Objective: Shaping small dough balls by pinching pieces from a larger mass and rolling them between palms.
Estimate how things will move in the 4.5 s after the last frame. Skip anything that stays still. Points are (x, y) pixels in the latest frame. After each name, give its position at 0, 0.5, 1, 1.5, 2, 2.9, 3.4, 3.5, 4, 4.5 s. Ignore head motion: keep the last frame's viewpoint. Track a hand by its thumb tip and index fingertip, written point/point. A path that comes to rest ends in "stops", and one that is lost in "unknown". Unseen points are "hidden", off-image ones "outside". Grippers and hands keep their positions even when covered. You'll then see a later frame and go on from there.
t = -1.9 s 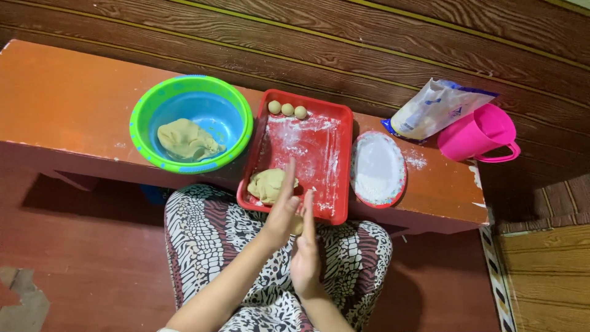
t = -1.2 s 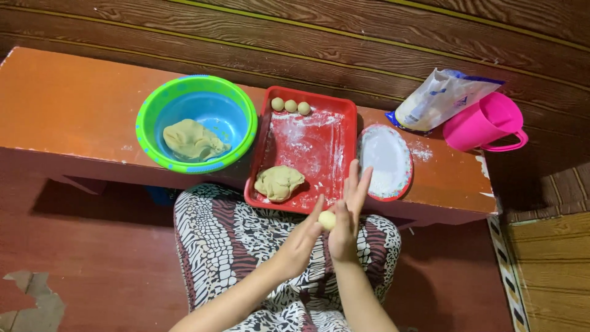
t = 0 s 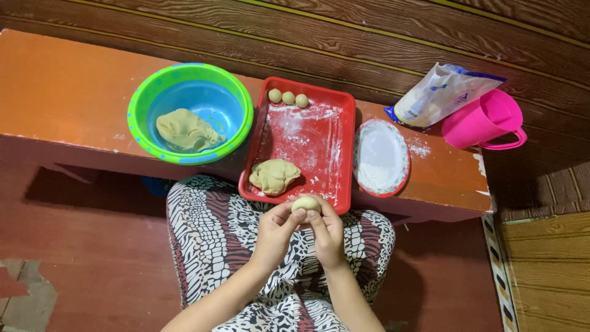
small piece of pale dough: (306, 206) (310, 212) (304, 214) (300, 220) (299, 221) (306, 223) (303, 220) (304, 223) (301, 218) (297, 214)
left hand: (300, 210)/(305, 201) (308, 228)/(312, 217) (305, 224)/(303, 213) (300, 223)/(298, 218) (300, 214)/(302, 202) (305, 223)/(300, 201) (304, 225)/(300, 215) (305, 228)/(301, 221) (298, 220)/(299, 213) (292, 212)/(295, 211)
right hand: (311, 210)/(302, 192) (314, 212)/(302, 207) (308, 224)/(310, 210) (311, 227)/(310, 210) (307, 226)/(309, 204) (316, 220)/(314, 207) (314, 223)/(314, 208) (316, 220)/(314, 218) (305, 225)/(306, 214) (305, 225)/(307, 207)

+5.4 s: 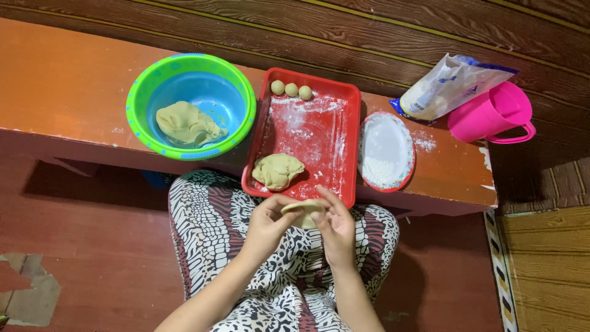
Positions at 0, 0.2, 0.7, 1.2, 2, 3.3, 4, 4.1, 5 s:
small piece of pale dough: (306, 212) (301, 211) (302, 217) (300, 219) (297, 213) (293, 211) (305, 219) (304, 218) (299, 213)
left hand: (301, 214)/(301, 202) (302, 213)/(299, 199) (306, 220)/(304, 208) (310, 219)/(306, 208) (296, 209)/(298, 208) (297, 209)/(293, 206) (306, 217)/(306, 209) (310, 224)/(305, 209) (306, 219)/(301, 203)
right hand: (312, 209)/(312, 195) (304, 215)/(305, 207) (312, 209)/(310, 204) (310, 214)/(310, 210) (308, 216)/(311, 201) (306, 211)/(305, 195) (311, 212)/(312, 207) (312, 211)/(313, 203) (305, 216)/(307, 206)

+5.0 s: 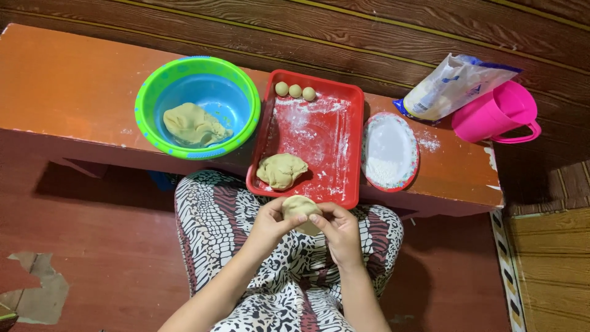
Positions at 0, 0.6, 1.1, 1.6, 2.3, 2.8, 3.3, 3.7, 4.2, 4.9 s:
left hand: (308, 219)/(304, 204) (303, 213)/(306, 209) (296, 206)/(304, 205) (299, 206)/(301, 199) (307, 217)/(305, 202) (305, 222)/(306, 195) (295, 204)/(302, 199) (302, 212)/(305, 200) stops
right hand: (307, 216)/(310, 206) (312, 213)/(311, 208) (308, 214)/(308, 206) (302, 220)/(303, 205) (308, 213)/(308, 205) (311, 214)/(309, 203) (310, 217)/(309, 211) (312, 216)/(323, 191) (310, 216)/(310, 206) (308, 216)/(303, 206)

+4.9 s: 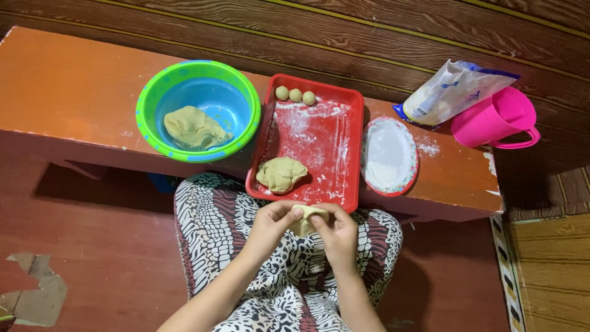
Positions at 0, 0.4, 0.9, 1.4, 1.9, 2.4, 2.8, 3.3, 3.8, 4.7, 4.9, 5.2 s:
small piece of pale dough: (307, 219) (305, 217) (303, 209) (311, 216) (309, 208) (304, 205) (308, 206) (298, 199) (303, 227) (311, 243) (317, 246) (326, 250)
left hand: (303, 214)/(305, 203) (309, 219)/(308, 204) (298, 211)/(303, 201) (303, 216)/(307, 210) (303, 208)/(306, 200) (305, 207)/(304, 199) (306, 214)/(304, 194) (302, 210)/(305, 193) (298, 211)/(315, 178) (312, 226)/(316, 175) (324, 249)/(343, 205) (316, 235)/(327, 191)
right hand: (308, 217)/(303, 207) (304, 218)/(303, 207) (300, 223)/(310, 200) (317, 219)/(317, 205) (306, 219)/(317, 196) (316, 215)/(311, 199) (314, 214)/(320, 205) (310, 216)/(309, 208) (306, 216)/(315, 179) (317, 253)/(327, 204) (347, 239)/(357, 183) (333, 245)/(345, 192)

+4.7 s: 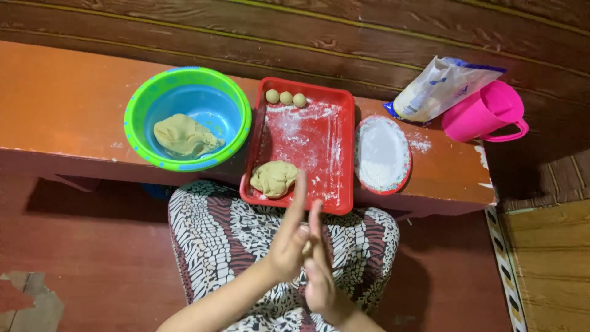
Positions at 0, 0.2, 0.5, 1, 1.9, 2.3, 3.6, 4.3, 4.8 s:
small piece of pale dough: (307, 245) (313, 248) (323, 253) hidden hidden (300, 250) hidden (325, 255) (324, 252)
left hand: (307, 229)/(309, 177) (320, 252)/(338, 206) (311, 237)/(321, 193) (313, 257)/(328, 208) (310, 237)/(295, 185) (309, 231)/(315, 181) (297, 276)/(311, 200) (300, 269)/(324, 202) (321, 252)/(335, 204)
right hand: (314, 256)/(322, 206) (343, 241)/(351, 183) (329, 247)/(339, 192) (336, 225)/(347, 186) (329, 239)/(337, 179) (307, 234)/(312, 191) (326, 232)/(329, 184) (352, 253)/(356, 188) (352, 230)/(370, 186)

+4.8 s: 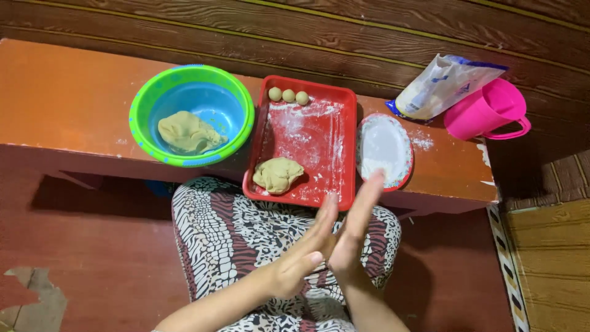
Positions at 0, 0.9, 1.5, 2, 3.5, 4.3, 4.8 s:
small piece of pale dough: (322, 247) (320, 242) (303, 242) (289, 242) (307, 232) (316, 229) (323, 227)
left hand: (318, 247)/(333, 200) (315, 245)/(324, 206) (296, 231)/(318, 187) (288, 220)/(301, 172) (297, 228)/(312, 180) (289, 238)/(319, 210) (281, 247)/(318, 210)
right hand: (349, 225)/(367, 183) (340, 224)/(358, 178) (310, 236)/(334, 190) (313, 247)/(323, 192) (303, 244)/(321, 191) (317, 207)/(345, 169) (325, 210)/(349, 170)

